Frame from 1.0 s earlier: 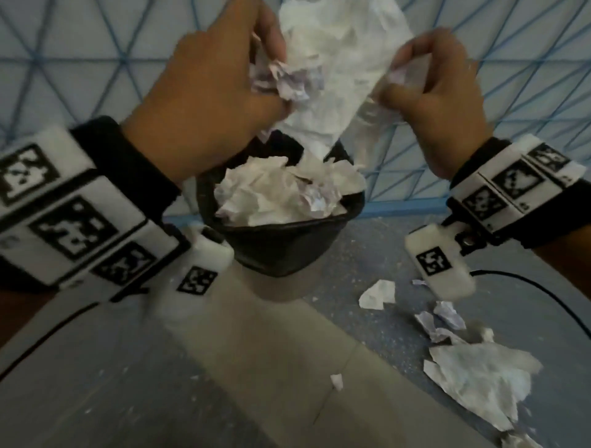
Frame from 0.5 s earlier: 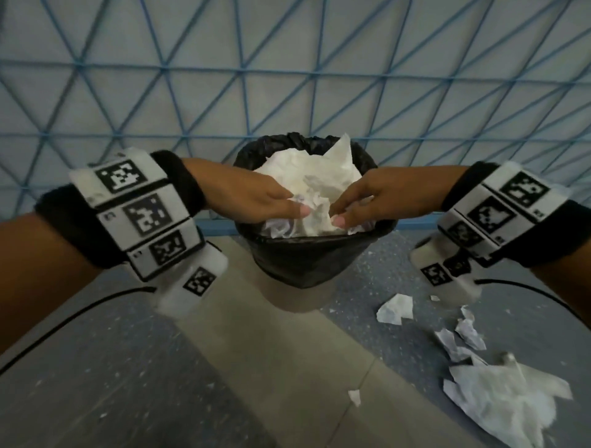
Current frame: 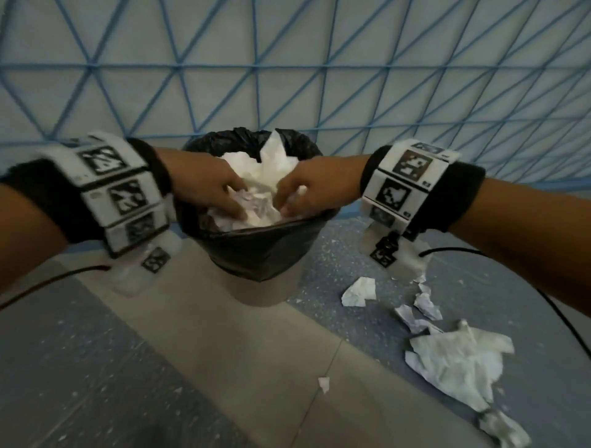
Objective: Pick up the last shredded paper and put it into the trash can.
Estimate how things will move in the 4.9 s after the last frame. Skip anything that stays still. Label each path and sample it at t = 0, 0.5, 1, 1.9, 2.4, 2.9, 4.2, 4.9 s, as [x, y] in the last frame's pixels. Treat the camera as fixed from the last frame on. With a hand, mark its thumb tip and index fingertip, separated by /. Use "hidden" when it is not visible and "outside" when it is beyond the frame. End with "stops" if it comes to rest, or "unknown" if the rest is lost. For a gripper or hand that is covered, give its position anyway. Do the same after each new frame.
large wrinkled white paper sheet: [459, 362] [459, 362] [474, 371] [443, 350] [455, 371] [421, 309] [270, 189] [258, 189]
flat white paper scrap: [358, 292] [358, 292] [358, 292] [358, 292] [379, 301] [371, 301] [278, 154] hidden
twisted paper strip: [416, 321] [416, 321] [416, 321] [381, 290] [364, 275] [353, 270] [247, 113] hidden
crumpled white paper wad: [504, 430] [504, 430] [502, 343] [500, 340] [499, 338] [458, 280] [306, 122] hidden
left hand: [247, 217]/[245, 197] [405, 284]/[425, 273] [445, 395]/[476, 363] [402, 417]/[401, 389] [367, 307]/[377, 275] [357, 297]/[356, 281] [259, 166]/[247, 139] [232, 204]/[222, 184]
right hand: [281, 207]/[271, 207] [442, 275]/[443, 255] [480, 419]/[488, 361] [473, 350]/[463, 338] [473, 386]/[455, 363] [440, 310]/[424, 300] [298, 171]/[291, 158] [282, 192]/[278, 152]

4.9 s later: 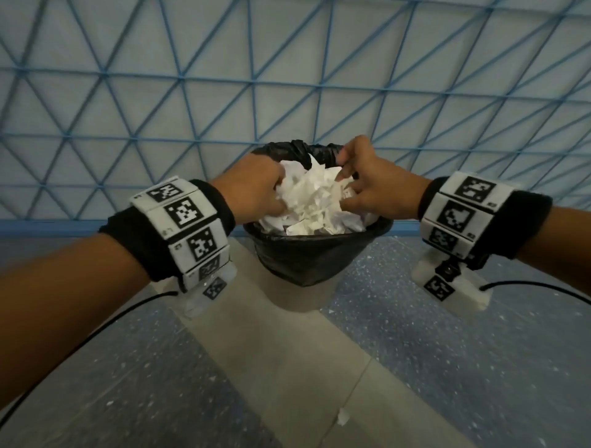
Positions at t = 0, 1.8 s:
large wrinkled white paper sheet: [316, 199] [316, 186]
left hand: [287, 210]/[280, 191] [296, 209]/[303, 214]
right hand: [335, 204]/[336, 166] [328, 197]/[330, 205]

